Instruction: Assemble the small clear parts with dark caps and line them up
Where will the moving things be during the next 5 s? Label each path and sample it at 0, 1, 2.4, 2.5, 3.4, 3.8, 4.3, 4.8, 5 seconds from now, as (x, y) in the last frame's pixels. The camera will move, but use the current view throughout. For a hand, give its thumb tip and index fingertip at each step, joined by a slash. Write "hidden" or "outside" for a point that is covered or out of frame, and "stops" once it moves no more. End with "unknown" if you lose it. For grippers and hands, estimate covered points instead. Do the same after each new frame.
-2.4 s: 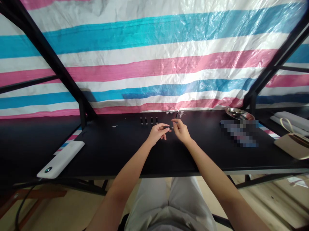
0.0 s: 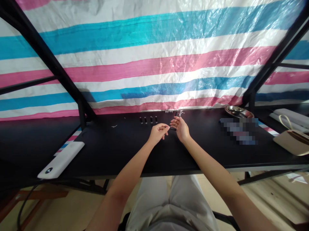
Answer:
small dark cap: (169, 127) (171, 129) (168, 128) (168, 128) (162, 119) stops
small clear part: (172, 128) hidden hidden hidden (162, 123) stops
left hand: (170, 127)/(169, 128) (171, 130)/(170, 130) (167, 129)/(165, 129) (168, 129)/(166, 129) (151, 122)/(152, 124) (151, 122)/(152, 124) (152, 123)/(152, 124) (153, 123)/(154, 124) (154, 123)/(155, 124)
right hand: (180, 117)/(175, 118) (179, 117)/(174, 119) (169, 131)/(167, 128) (169, 131)/(168, 130) (161, 122)/(162, 122) (161, 124)/(162, 122) (169, 125)/(171, 124) (181, 114)/(182, 113) (179, 114)/(181, 113)

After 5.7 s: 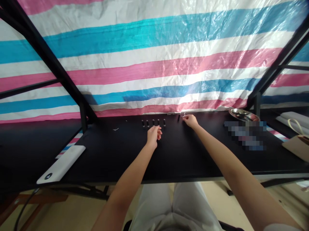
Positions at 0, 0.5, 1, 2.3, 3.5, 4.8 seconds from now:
small dark cap: (179, 118) (179, 118) (179, 118) (180, 118) (162, 127) (170, 129)
small clear part: (183, 117) (186, 121) (189, 118) (185, 120) (172, 124) (173, 128)
left hand: (159, 127)/(160, 129) (165, 129)/(165, 133) (173, 136)/(174, 138) (180, 120)/(180, 117) (162, 124)/(161, 127) (169, 130)/(167, 129)
right hand: (183, 119)/(183, 119) (186, 121)/(185, 123) (189, 121)/(188, 118) (186, 122)/(184, 122) (175, 126)/(173, 124) (173, 130)/(171, 126)

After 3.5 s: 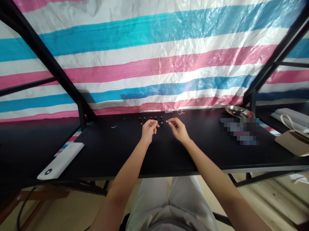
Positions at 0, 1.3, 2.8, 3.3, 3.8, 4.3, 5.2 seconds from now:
small dark cap: (158, 124) (165, 126) (166, 119) stops
left hand: (158, 122)/(157, 124) (164, 127)/(163, 126) (160, 126)/(160, 130) (162, 128)/(162, 132) stops
right hand: (170, 123)/(169, 121) (169, 127)/(167, 123) (170, 123)/(170, 119) (210, 121)/(216, 114) (210, 122)/(212, 116) (202, 125)/(199, 123) (201, 122)/(198, 120)

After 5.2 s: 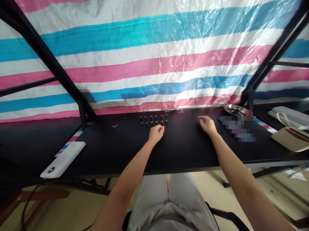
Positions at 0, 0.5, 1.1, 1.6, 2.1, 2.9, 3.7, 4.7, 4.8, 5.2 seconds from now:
small dark cap: (167, 117) (167, 117) (168, 117) (166, 124) (166, 122) (162, 123) (167, 123) (166, 127) (165, 127) (168, 128)
left hand: (164, 127)/(163, 132) (164, 127)/(163, 132) (163, 126)/(163, 130) (164, 124)/(164, 125) (163, 124)/(163, 122) (163, 123)/(162, 121) (166, 125)/(165, 123) (165, 123)/(163, 123) (165, 124)/(164, 124) (167, 126)/(166, 126)
right hand: (201, 120)/(198, 118) (168, 123)/(169, 117) (167, 120)/(168, 120) (170, 125)/(165, 122) (173, 120)/(171, 120) (172, 119)/(172, 121) (172, 121)/(171, 119) (168, 127)/(166, 126) (167, 128)/(166, 128) (166, 131)/(166, 130)

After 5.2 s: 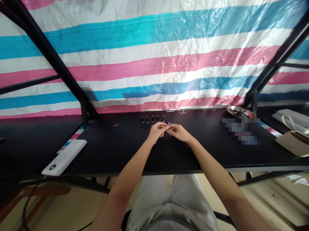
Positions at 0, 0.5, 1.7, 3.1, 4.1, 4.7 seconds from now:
small dark cap: (169, 128) (173, 122) (179, 113) stops
small clear part: (169, 125) (174, 122) (181, 113) (183, 112) (183, 113) hidden
left hand: (169, 127)/(167, 127) (165, 125)/(165, 127) (165, 125)/(165, 128) (167, 126)/(167, 128) (165, 126)/(165, 128) (157, 122)/(156, 124)
right hand: (167, 132)/(167, 131) (172, 126)/(174, 127) (180, 115)/(181, 115) (182, 116)/(182, 116) (180, 119)/(183, 121) (162, 121)/(163, 121)

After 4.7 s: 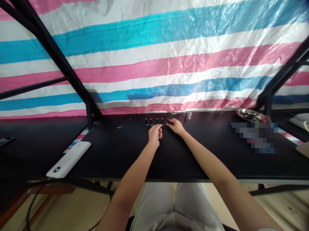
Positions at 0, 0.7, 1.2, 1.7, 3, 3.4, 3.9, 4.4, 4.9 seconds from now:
small dark cap: (168, 121) (169, 125) (174, 128) (173, 129) (171, 131) (173, 129) (173, 128) (168, 131) (166, 128)
small clear part: (168, 124) (170, 125) (175, 128) (177, 129) (175, 130) (176, 129) (176, 128) (171, 132) (172, 130)
left hand: (162, 125)/(161, 127) (169, 127)/(169, 126) (173, 128)/(172, 127) (170, 126)/(169, 128) (169, 126)/(166, 134) (170, 125)/(171, 130) (169, 125)/(167, 132) (166, 124)/(162, 132) (164, 123)/(164, 128)
right hand: (167, 124)/(167, 124) (173, 128)/(168, 124) (177, 126)/(176, 127) (178, 127)/(176, 127) (175, 129)/(173, 130) (177, 130)/(174, 129) (177, 130)/(174, 128) (172, 135)/(168, 132) (175, 133)/(173, 131)

